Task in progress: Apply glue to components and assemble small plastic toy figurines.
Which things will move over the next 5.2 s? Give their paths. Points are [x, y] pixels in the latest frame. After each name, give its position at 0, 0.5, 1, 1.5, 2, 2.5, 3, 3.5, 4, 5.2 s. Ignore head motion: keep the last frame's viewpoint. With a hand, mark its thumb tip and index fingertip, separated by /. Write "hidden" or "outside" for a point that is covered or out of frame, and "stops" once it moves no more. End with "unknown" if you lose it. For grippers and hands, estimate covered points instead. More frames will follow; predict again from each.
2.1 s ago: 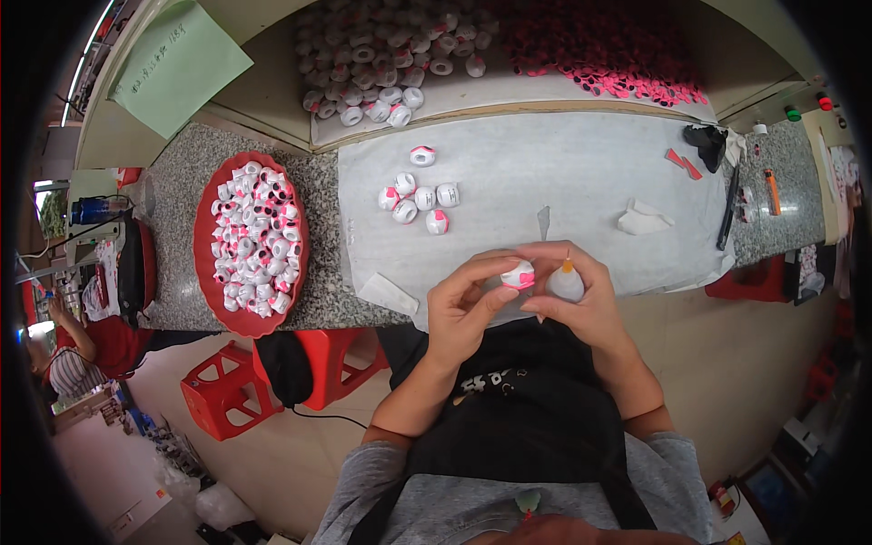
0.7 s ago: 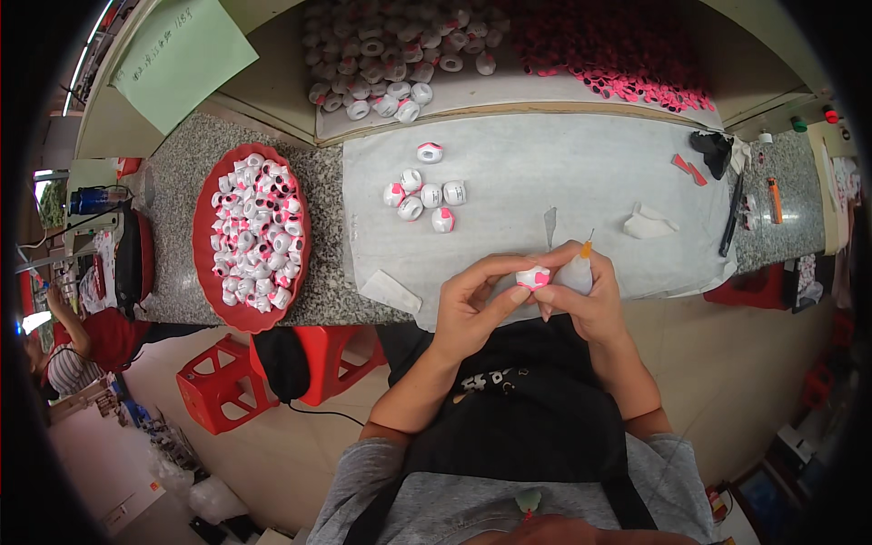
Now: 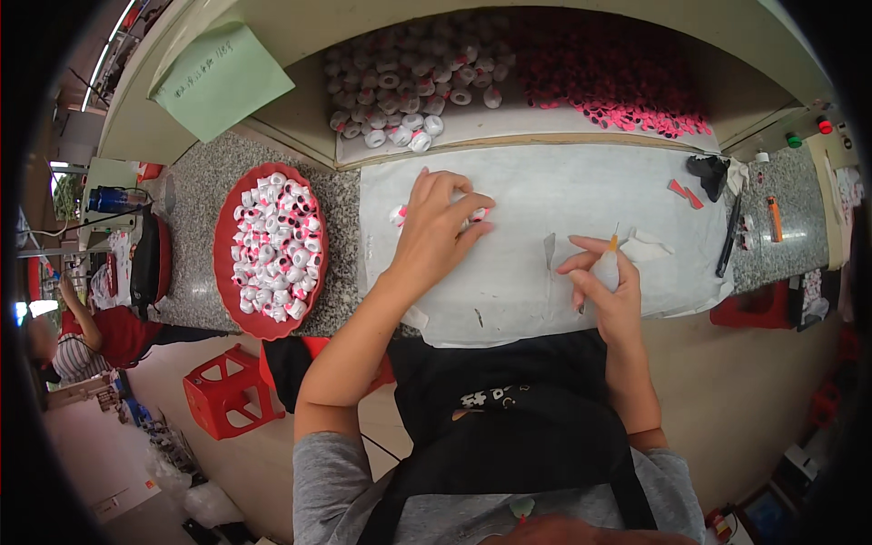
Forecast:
translucent glue bottle with orange needle tip: [605, 270] [616, 287] [632, 297] [593, 352] [592, 351] [592, 352] [586, 354] [590, 348] [610, 187] [583, 290]
white and pink toy figurine head: hidden [508, 113] [505, 273] [515, 289] [514, 289] [519, 292] [521, 298] [519, 292] [458, 268] [511, 283]
left hand: [485, 215]/[492, 194] [507, 123]/[512, 107] [505, 289]/[502, 256] [516, 309]/[507, 272] [516, 308]/[508, 271] [519, 310]/[513, 273] [524, 316]/[521, 283] [519, 312]/[514, 275] [464, 284]/[450, 251] [512, 299]/[504, 271]
right hand: [577, 273]/[576, 238] [609, 298]/[615, 266] [619, 307]/[639, 282] [557, 372]/[605, 338] [559, 373]/[604, 340] [557, 373]/[603, 342] [550, 373]/[597, 342] [557, 367]/[599, 337] [589, 199]/[603, 180] [545, 304]/[548, 295]

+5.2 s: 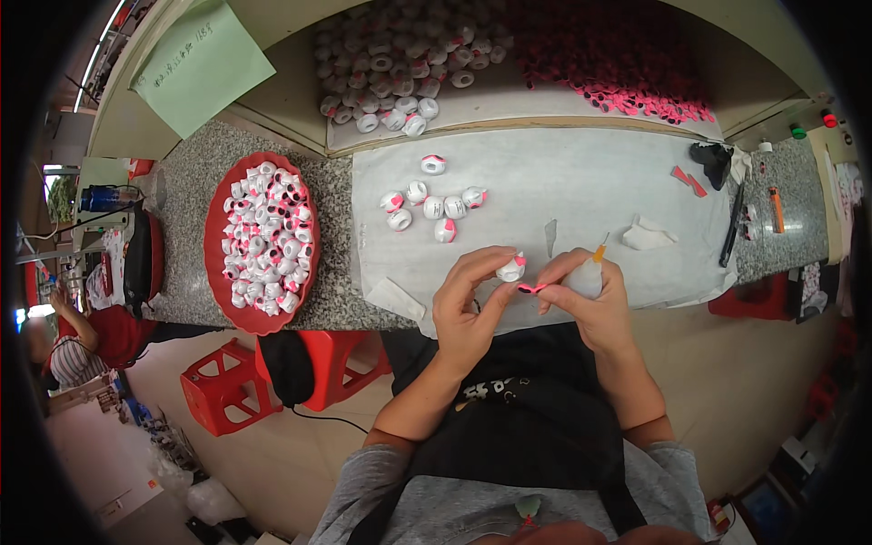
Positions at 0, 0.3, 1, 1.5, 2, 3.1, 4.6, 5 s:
translucent glue bottle with orange needle tip: [586, 277] [580, 277] [567, 285] [572, 287] [575, 286] [575, 286] [608, 258] [626, 312]
white and pink toy figurine head: [511, 268] [519, 274] [522, 286] [528, 290] [529, 287] [526, 289] [453, 176] [453, 176]
white and pink toy figurine head: [414, 125] [414, 125] [414, 125] [414, 125] [414, 125] [414, 125] [491, 247] [511, 271]
left hand: [512, 286]/[504, 256] [513, 290]/[514, 264] [513, 301]/[513, 268] [521, 309]/[521, 279] unknown
right hand: [547, 291]/[550, 281] [538, 290]/[542, 283] [527, 305]/[527, 270] [534, 304]/[533, 279] [538, 298]/[531, 271] [540, 305]/[531, 275] [602, 274]/[611, 239] [600, 327]/[641, 292]

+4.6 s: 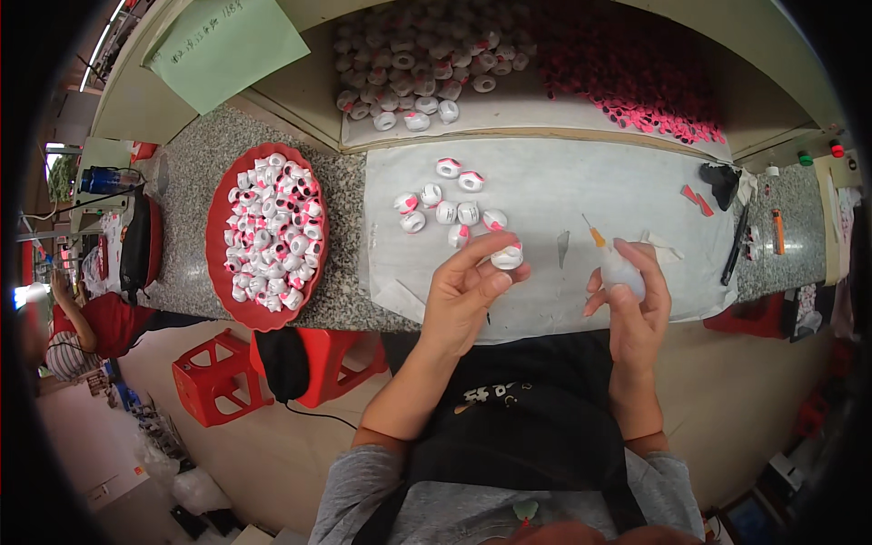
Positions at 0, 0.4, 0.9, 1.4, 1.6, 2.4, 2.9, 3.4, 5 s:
translucent glue bottle with orange needle tip: [620, 272] [637, 326] [605, 351] [607, 351] [608, 352] [605, 355] [612, 343] [576, 91] [579, 312]
white and pink toy figurine head: [507, 255] [524, 280] [530, 283] [530, 283] [535, 287] [537, 293] [533, 284] [486, 264] [542, 303]
left hand: [507, 277]/[507, 239] [525, 297]/[519, 257] [532, 302]/[527, 260] [529, 302]/[524, 261] [532, 305]/[529, 264] [538, 312]/[538, 275] [528, 305]/[529, 269] [493, 282]/[480, 246] [529, 318]/[529, 288]
right hand: [614, 288]/[623, 254] [612, 339]/[652, 307] [569, 372]/[621, 340] [565, 369]/[623, 342] [567, 371]/[624, 343] [562, 373]/[620, 347] [579, 358]/[626, 328] [560, 104]/[575, 93] [539, 320]/[547, 293]

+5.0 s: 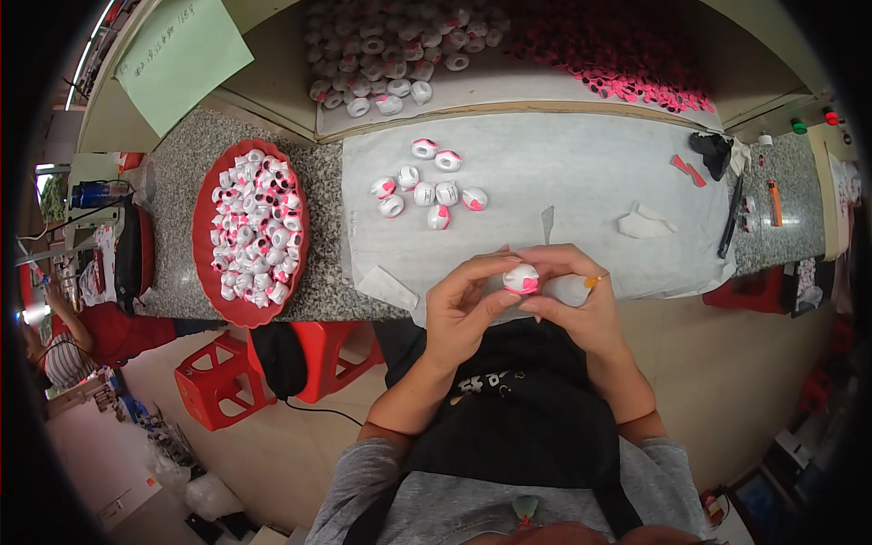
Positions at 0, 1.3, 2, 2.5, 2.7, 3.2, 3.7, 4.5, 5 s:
translucent glue bottle with orange needle tip: [567, 289] [581, 285] [611, 250] [629, 263] [626, 290] [594, 328] [601, 326] [595, 329] [589, 329]
white and pink toy figurine head: [522, 279] [522, 290] [455, 171] stops
plain white toy figurine head: [421, 91] [421, 91] [462, 169] [496, 238] [503, 258] [509, 265] stops
small pink and black plastic piece: [529, 286] [539, 295] [469, 174] stops
left hand: [515, 298]/[512, 266] [528, 302]/[528, 276] [431, 105]/[425, 83] [499, 258]/[492, 228] [506, 277]/[497, 241] [514, 284]/[503, 246] [514, 284]/[503, 246] [517, 286]/[507, 247] [516, 284]/[515, 254]
right hand: [525, 299]/[532, 271] [539, 303]/[538, 276] [601, 257]/[608, 217] [619, 284]/[641, 250] [603, 309]/[643, 268] [557, 355]/[607, 314] [562, 343]/[612, 313] [559, 352]/[608, 319] [554, 352]/[602, 317]

